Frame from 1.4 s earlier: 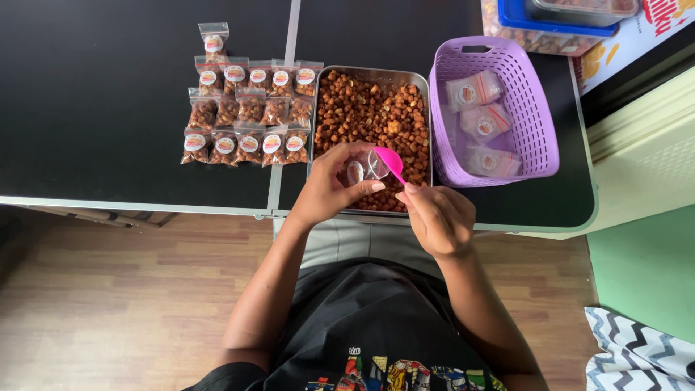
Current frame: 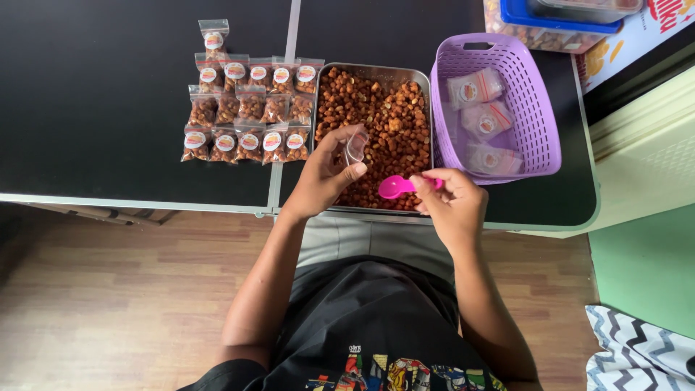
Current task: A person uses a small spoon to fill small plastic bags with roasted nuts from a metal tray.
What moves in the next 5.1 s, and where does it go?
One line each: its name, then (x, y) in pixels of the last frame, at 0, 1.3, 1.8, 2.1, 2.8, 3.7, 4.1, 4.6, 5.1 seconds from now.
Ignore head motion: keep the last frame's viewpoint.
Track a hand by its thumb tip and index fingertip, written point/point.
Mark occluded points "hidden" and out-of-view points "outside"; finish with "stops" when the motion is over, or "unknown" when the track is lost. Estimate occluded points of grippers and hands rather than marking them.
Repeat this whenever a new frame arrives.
pink plastic spoon: (407, 186) (386, 186) (386, 179) (387, 178) (385, 176) (425, 158) (413, 162) (396, 166) (396, 165)
small clear plastic bag: (350, 150) (351, 150) (350, 150) (351, 151) (351, 150) (360, 158) (362, 161) stops
left hand: (366, 165)/(360, 127) (366, 164)/(360, 128) (368, 163)/(361, 127) (368, 164)/(360, 128) (368, 163)/(360, 127) (378, 175)/(368, 133) (384, 180)/(373, 133) stops
right hand: (417, 181)/(426, 175) (392, 184)/(400, 183) (390, 179)/(398, 177) (396, 177)/(401, 175) (396, 176)/(402, 173) (449, 165)/(458, 158) (427, 172)/(439, 166) (400, 180)/(402, 174) (403, 180)/(402, 177)

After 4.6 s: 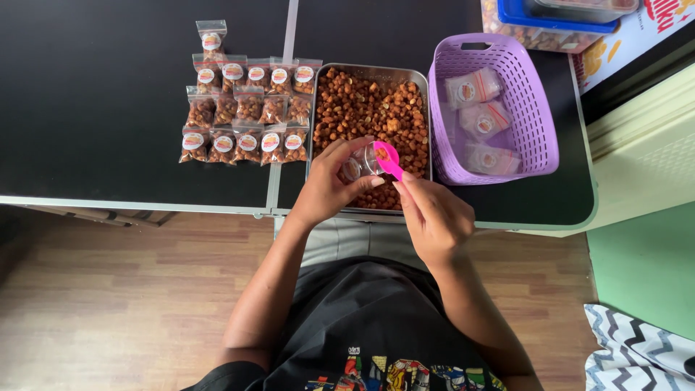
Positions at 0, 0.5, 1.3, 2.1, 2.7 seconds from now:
pink plastic spoon: (393, 166) (393, 165) (405, 173) (405, 178) (394, 174)
small clear plastic bag: (361, 164) (362, 164) (346, 149) stops
left hand: (383, 181)/(372, 138) (382, 180)/(372, 139) (339, 148)/(356, 132) (363, 167)/(356, 135) (363, 167)/(355, 133)
right hand: (397, 180)/(399, 174) (400, 180)/(400, 177) (411, 177)/(421, 167) (411, 179)/(422, 168) (403, 173)/(411, 167)

